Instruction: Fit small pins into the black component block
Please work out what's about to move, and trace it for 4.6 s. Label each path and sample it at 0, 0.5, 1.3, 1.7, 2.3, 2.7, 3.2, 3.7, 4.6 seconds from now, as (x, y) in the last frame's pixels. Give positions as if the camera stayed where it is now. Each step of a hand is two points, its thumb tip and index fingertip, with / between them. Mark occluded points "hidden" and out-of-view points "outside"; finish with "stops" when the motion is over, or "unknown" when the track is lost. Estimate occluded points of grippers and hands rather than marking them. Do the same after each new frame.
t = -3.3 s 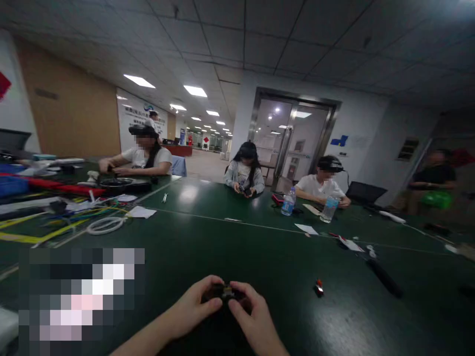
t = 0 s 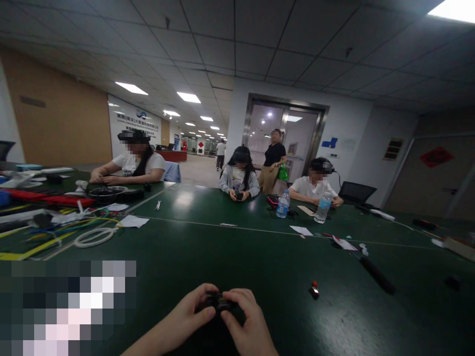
small metal pin piece: (223, 302) (223, 303) (233, 293) (241, 286) (254, 281) (254, 279) (261, 277) (267, 278) (262, 276)
right hand: (226, 315)/(221, 297) (227, 311)/(221, 298) (237, 296)/(233, 287) (242, 292)/(240, 280) (253, 283)/(253, 275) (256, 282)/(256, 274) (263, 278)/(263, 272) (267, 278)/(270, 272) (263, 279)/(264, 273)

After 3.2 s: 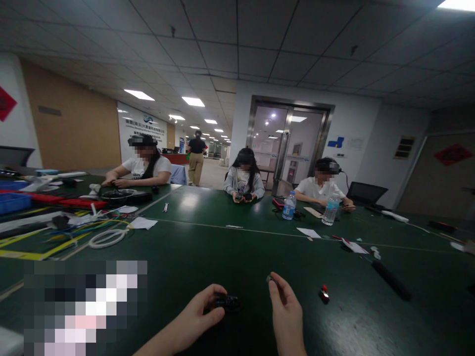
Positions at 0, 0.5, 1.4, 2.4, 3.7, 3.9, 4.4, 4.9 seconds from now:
small metal pin piece: (269, 280) (276, 281) (271, 278) (261, 280) (229, 300) (230, 301) (229, 299) (232, 307)
right hand: (272, 281)/(272, 275) (276, 281)/(278, 275) (272, 281)/(272, 275) (262, 285)/(262, 276) (236, 311)/(232, 298) (236, 312)/(231, 298) (236, 319)/(229, 297) (241, 323)/(232, 303)

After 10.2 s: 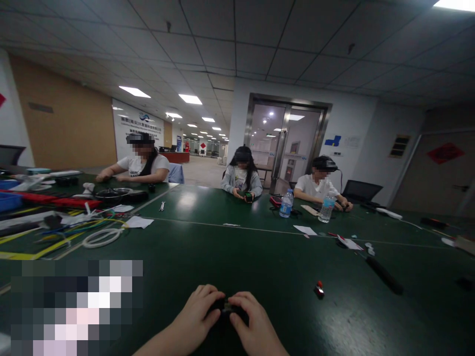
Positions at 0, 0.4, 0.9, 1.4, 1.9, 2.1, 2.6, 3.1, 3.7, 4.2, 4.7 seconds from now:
left hand: (218, 312)/(227, 300) (218, 306)/(228, 299) (220, 302)/(225, 299) (219, 303)/(224, 301) (220, 302)/(225, 302) (219, 302)/(224, 302) (219, 302)/(225, 303) (223, 305)/(227, 298) (220, 307)/(226, 302) stops

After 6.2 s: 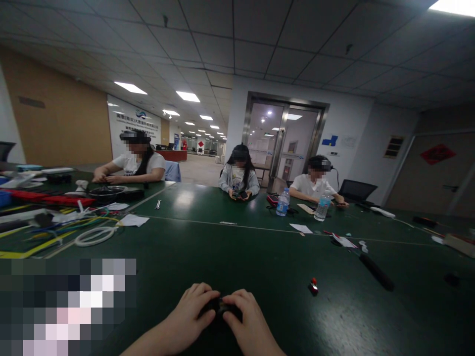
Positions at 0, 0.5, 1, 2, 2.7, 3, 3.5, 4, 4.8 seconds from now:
small metal pin piece: (222, 305) (223, 305) (223, 305) (221, 304) (221, 305) (224, 299) (235, 290) (250, 276) (266, 273)
right hand: (228, 316)/(220, 303) (229, 315)/(221, 303) (229, 315)/(221, 303) (227, 316)/(220, 300) (227, 313)/(218, 302) (231, 307)/(224, 294) (240, 293)/(236, 279) (252, 280)/(251, 268) (272, 272)/(263, 268)

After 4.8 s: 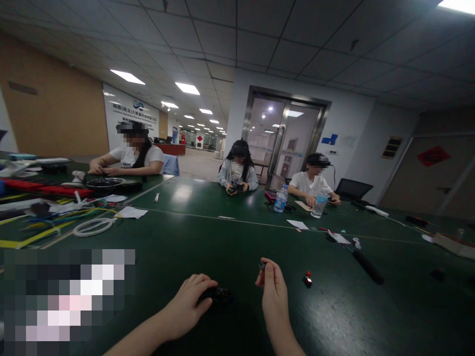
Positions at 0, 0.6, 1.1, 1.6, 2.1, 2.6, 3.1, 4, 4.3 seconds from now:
small metal pin piece: (263, 265) (267, 261) (268, 261) (266, 264) (264, 265) (257, 267) (260, 266) (273, 265) (264, 264)
right hand: (269, 264)/(260, 261) (270, 263)/(269, 257) (272, 263)/(269, 259) (269, 264)/(266, 260) (267, 264)/(263, 262) (258, 267)/(258, 265) (263, 265)/(264, 264) (273, 264)/(274, 263) (264, 266)/(266, 263)

